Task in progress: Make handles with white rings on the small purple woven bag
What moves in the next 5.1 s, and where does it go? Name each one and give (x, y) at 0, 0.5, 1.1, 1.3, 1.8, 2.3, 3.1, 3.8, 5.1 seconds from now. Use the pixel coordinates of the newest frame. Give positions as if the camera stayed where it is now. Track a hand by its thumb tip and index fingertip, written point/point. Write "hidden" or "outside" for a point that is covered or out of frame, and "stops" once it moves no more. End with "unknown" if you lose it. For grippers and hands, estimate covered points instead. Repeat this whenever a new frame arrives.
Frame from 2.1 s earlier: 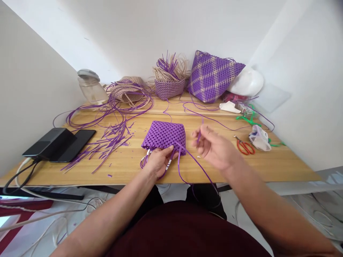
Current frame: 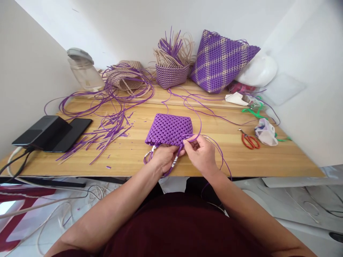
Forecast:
small purple woven bag: (170, 131) (168, 131) (166, 131) (166, 131) (166, 131) (166, 131) (165, 131) (164, 132) (165, 126)
long purple plastic strip: (199, 130) (202, 131) (199, 129) (200, 127) (194, 120) (191, 119) (194, 121) (196, 125) hidden
left hand: (183, 146)/(181, 142) (179, 141)/(176, 137) (174, 138)/(174, 134) (172, 137)/(169, 133) (176, 141)/(173, 143) unknown
right hand: (185, 141)/(187, 143) (188, 140)/(189, 142) (186, 144)/(186, 140) (186, 145)/(185, 140) (189, 143)/(185, 138) (188, 144)/(183, 140) (188, 145)/(182, 140) (179, 138)/(179, 138) unknown

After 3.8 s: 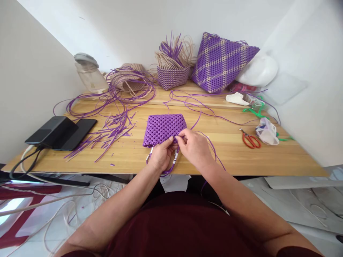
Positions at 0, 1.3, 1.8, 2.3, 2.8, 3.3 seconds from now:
long purple plastic strip: (196, 124) hidden hidden (235, 201) (215, 130) (317, 97)
left hand: (173, 137)/(174, 138) (177, 127)/(176, 130) (178, 129)/(177, 131) stops

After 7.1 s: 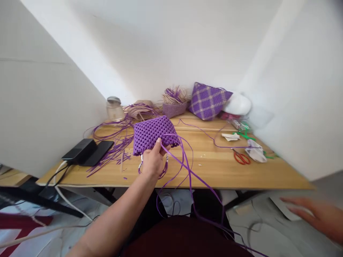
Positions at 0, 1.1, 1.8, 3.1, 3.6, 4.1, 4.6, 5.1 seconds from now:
small purple woven bag: (154, 135) (176, 153) (178, 153) (174, 149) (165, 147) (164, 149) (165, 150) (167, 152)
long purple plastic strip: (196, 177) (195, 191) (200, 178) (211, 182) (232, 200) (255, 219) (234, 181) (225, 176)
left hand: (161, 138)/(161, 144) (186, 158)/(190, 165) (189, 161)/(187, 163) (184, 154)/(177, 162) (173, 149)/(169, 156) (172, 151)/(168, 155) (175, 152)/(171, 156) (180, 158)/(177, 160)
right hand: (280, 186)/(279, 187) (185, 171)/(185, 180) (191, 178)/(191, 180) (224, 194)/(224, 198) unknown

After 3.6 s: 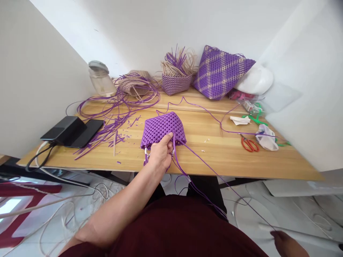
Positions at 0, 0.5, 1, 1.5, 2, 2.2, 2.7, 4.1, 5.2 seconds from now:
small purple woven bag: (163, 131) (162, 132) (164, 134) (166, 136) (168, 136) (169, 137) (169, 137) (175, 137) (177, 141)
long purple plastic strip: (232, 187) (253, 205) (254, 183) (237, 171) (252, 163) (249, 168) (246, 170) (216, 181) (197, 182)
left hand: (174, 133)/(168, 141) (172, 136)/(167, 140) (176, 137)/(171, 142) (181, 144)/(177, 146) (184, 141)/(180, 146) (185, 144)/(182, 148) (186, 147)/(183, 150) (188, 144)/(182, 150) (186, 150)/(181, 154)

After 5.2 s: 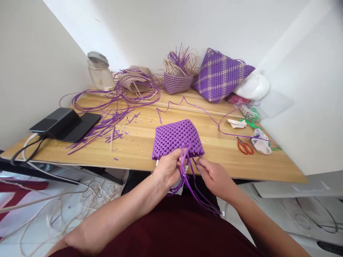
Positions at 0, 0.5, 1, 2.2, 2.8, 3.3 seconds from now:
small purple woven bag: (177, 140) (161, 126) (179, 137) (173, 139) (171, 137) (169, 135)
long purple plastic strip: (196, 182) hidden hidden (190, 161) (193, 160) (193, 167)
left hand: (186, 150)/(181, 154) (172, 135)/(165, 137) (187, 145)/(185, 148) (188, 146)/(184, 155) (179, 142)/(180, 148) (174, 143)/(175, 146)

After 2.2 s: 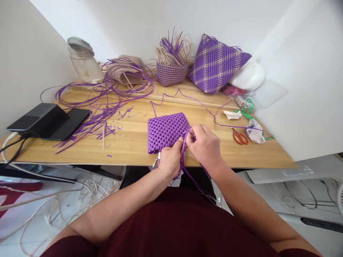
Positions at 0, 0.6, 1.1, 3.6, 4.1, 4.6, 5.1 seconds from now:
small purple woven bag: (168, 132) (167, 130) (164, 128) (144, 117) (149, 118) (154, 119) (152, 119)
long purple plastic strip: (186, 153) (190, 152) (189, 160) hidden hidden (224, 127) (210, 127)
left hand: (184, 138)/(181, 148) (175, 135)/(176, 141) (170, 136)/(170, 139) (161, 119)/(160, 126) unknown
right hand: (192, 133)/(191, 135) (191, 153)/(189, 157) (196, 169)/(200, 179) unknown

